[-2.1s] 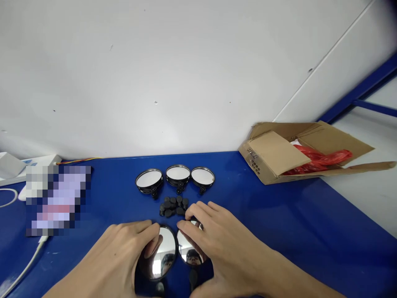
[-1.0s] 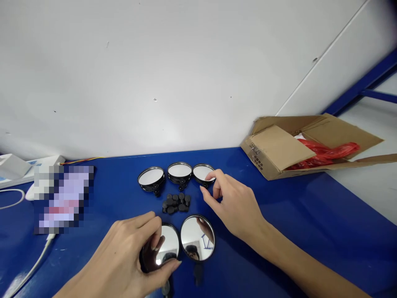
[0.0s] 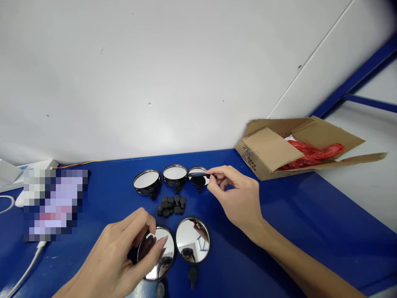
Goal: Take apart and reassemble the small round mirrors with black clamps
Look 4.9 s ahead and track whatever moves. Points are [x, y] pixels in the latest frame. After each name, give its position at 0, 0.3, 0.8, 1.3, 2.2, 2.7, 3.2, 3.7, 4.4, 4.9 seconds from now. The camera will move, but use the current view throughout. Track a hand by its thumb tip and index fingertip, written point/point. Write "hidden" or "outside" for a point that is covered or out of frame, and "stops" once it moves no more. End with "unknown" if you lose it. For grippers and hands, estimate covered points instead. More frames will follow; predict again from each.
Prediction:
round black-rimmed mirror: [198, 175] [186, 197] [149, 247] [141, 233] [145, 235] [146, 237] [145, 235] [146, 237] [148, 239] [149, 249]
small black clamp: hidden hidden hidden [183, 202] [183, 202] [191, 203] [190, 199] [178, 223] [176, 228] [174, 239]
left hand: [160, 238]/[151, 244] [163, 242]/[158, 202] [168, 250]/[164, 213] [156, 231]/[153, 205] [160, 232]/[156, 209] [160, 234]/[159, 212] [158, 233]/[157, 211] [159, 235]/[158, 212] [158, 236]/[160, 223] [165, 242]/[163, 231]
right hand: [212, 178]/[207, 176] [206, 196]/[198, 196] [177, 251]/[168, 239] [195, 196]/[185, 196] [192, 199]/[183, 199] [190, 202]/[191, 203] [190, 201]/[181, 196] [178, 233]/[182, 222] [182, 232]/[179, 235] [178, 247]/[176, 246]

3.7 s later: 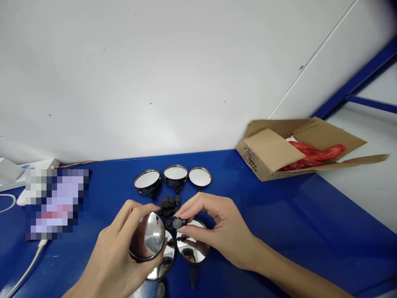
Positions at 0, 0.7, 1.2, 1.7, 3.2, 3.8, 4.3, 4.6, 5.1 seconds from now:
round black-rimmed mirror: [147, 237] [149, 239] [150, 248] [151, 247] [169, 236] [198, 219] [197, 276] [197, 276] [192, 274]
round black-rimmed mirror: [157, 256] [157, 256] [157, 256] [157, 256] [157, 256] [157, 256] [155, 255] [152, 255] [145, 252]
round black-rimmed mirror: [193, 242] [193, 242] [193, 242] [193, 242] [193, 242] [193, 242] [193, 242] [185, 242] [180, 239]
small black clamp: [179, 223] [177, 228] [175, 238] [176, 237] [189, 259] [203, 253] outside outside outside
left hand: [159, 234]/[159, 211] [159, 236]/[161, 222] [166, 242]/[164, 230] [164, 244]/[164, 219] [166, 226]/[160, 199] [164, 251]/[159, 228] outside/[165, 249] outside/[162, 250] [147, 294]/[148, 252]
right hand: [179, 233]/[183, 222] [183, 231]/[180, 235] [179, 246]/[177, 245] [175, 242]/[168, 233] [184, 289]/[158, 225] [193, 274]/[191, 189] outside/[187, 236] outside/[184, 237] outside/[179, 236]

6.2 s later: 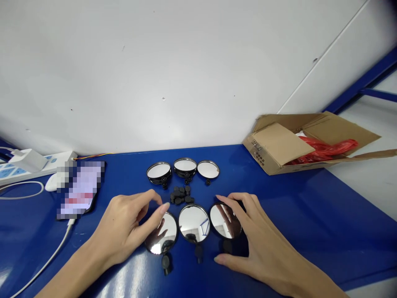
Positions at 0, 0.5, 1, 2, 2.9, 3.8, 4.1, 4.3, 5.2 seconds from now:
round black-rimmed mirror: [208, 170] [208, 170] [207, 171] [216, 158] [160, 198] [156, 202] [157, 205] [159, 207] [159, 212]
small black clamp: hidden hidden hidden hidden hidden [204, 191] [202, 188] [191, 199] [186, 207]
left hand: [164, 207]/[160, 208] [157, 195]/[158, 187] [159, 196]/[161, 188] [161, 201]/[164, 191] [177, 218]/[164, 176] [174, 212]/[159, 181] [175, 213]/[157, 184] [177, 214]/[159, 186] [174, 222]/[158, 193]
right hand: [218, 251]/[217, 199] [218, 178]/[215, 176] [209, 186]/[211, 180] [227, 165]/[235, 163] [193, 197]/[189, 202] [202, 195]/[202, 195] [202, 192]/[200, 190] [194, 201]/[191, 195] [190, 210]/[184, 204]

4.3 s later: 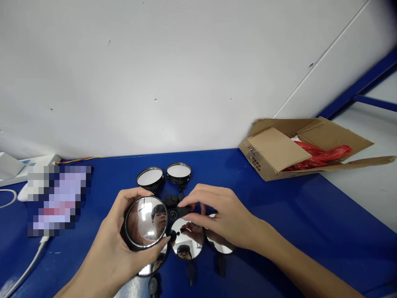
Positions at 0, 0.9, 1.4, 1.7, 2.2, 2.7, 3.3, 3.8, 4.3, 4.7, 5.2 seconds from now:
round black-rimmed mirror: [146, 222] [147, 227] [148, 231] [155, 211] [157, 205] [166, 224] [214, 217] [223, 236] [223, 233] stops
small black clamp: [183, 210] [177, 222] [177, 226] [181, 215] [178, 228] [181, 255] [219, 251] [223, 269] [223, 263] stops
left hand: [167, 229]/[147, 196] [164, 239]/[146, 204] [170, 238]/[148, 205] [168, 221]/[151, 188] [151, 200]/[151, 183] [163, 211]/[155, 184] [149, 204]/[150, 183] [152, 205]/[150, 185] [153, 206]/[150, 186] [152, 208]/[150, 186] [150, 206]/[151, 193]
right hand: [186, 213]/[184, 206] [181, 225]/[174, 218] [174, 231]/[171, 223] [178, 218]/[178, 214] [178, 241]/[175, 202] [174, 279]/[157, 218] [212, 264]/[201, 202] [214, 272]/[215, 220] [214, 264]/[214, 218] [218, 262]/[212, 217] [220, 233]/[213, 205]

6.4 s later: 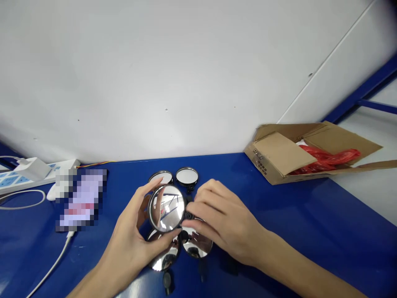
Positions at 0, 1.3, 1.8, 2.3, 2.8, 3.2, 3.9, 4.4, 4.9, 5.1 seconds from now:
round black-rimmed mirror: [167, 209] [162, 216] [161, 214] [161, 220] [162, 225] [169, 216] [178, 218] [195, 232] [199, 238] [199, 237]
small black clamp: hidden [206, 195] [197, 202] [191, 216] [190, 220] [193, 213] [194, 244] [203, 266] [203, 270] [203, 269]
left hand: [178, 223]/[164, 183] [175, 223]/[166, 197] [174, 221]/[165, 195] [173, 226]/[163, 200] [181, 227]/[160, 203] [189, 226]/[164, 192] [177, 211]/[171, 189] [170, 208]/[165, 188] [167, 202]/[162, 189] [167, 203]/[161, 190]
right hand: [184, 220]/[190, 218] [200, 195]/[207, 199] [196, 206]/[190, 202] [191, 226]/[187, 214] [188, 231]/[188, 220] [190, 222]/[190, 212] [192, 270]/[178, 208] [200, 297]/[181, 211] outside/[194, 231] outside/[195, 232]

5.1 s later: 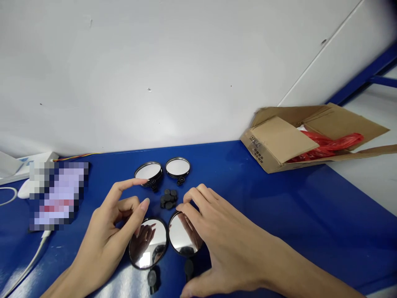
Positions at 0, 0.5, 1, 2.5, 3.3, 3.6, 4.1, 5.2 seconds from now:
round black-rimmed mirror: [177, 166] [177, 166] [177, 166] [183, 168] [150, 217] [139, 215] [131, 206] [141, 217]
small black clamp: hidden hidden hidden hidden hidden hidden [167, 199] [169, 210]
left hand: [149, 199]/[145, 184] [145, 195]/[142, 183] [146, 198]/[144, 186] [161, 224]/[159, 236] [167, 229]/[160, 187] [162, 216]/[145, 190] [153, 203]/[135, 184] [158, 216]/[142, 196]
right hand: outside/[184, 227] [189, 294]/[183, 227] [193, 222]/[190, 208] [195, 178]/[190, 180] [182, 225]/[168, 234] [183, 207]/[166, 205] [176, 217]/[162, 210] [177, 214]/[167, 213]

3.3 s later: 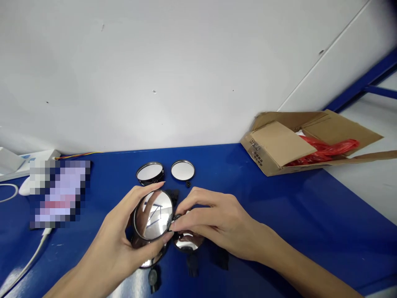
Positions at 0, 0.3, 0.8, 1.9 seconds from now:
round black-rimmed mirror: [153, 215] [142, 214] [133, 205] [143, 215]
small black clamp: hidden hidden [168, 199] [171, 209]
left hand: [169, 228]/[162, 187] [163, 215]/[147, 189] [155, 203]/[138, 184] [159, 215]/[145, 195]
right hand: [185, 224]/[171, 232] [186, 206]/[169, 204] [178, 217]/[164, 209] [179, 214]/[170, 211]

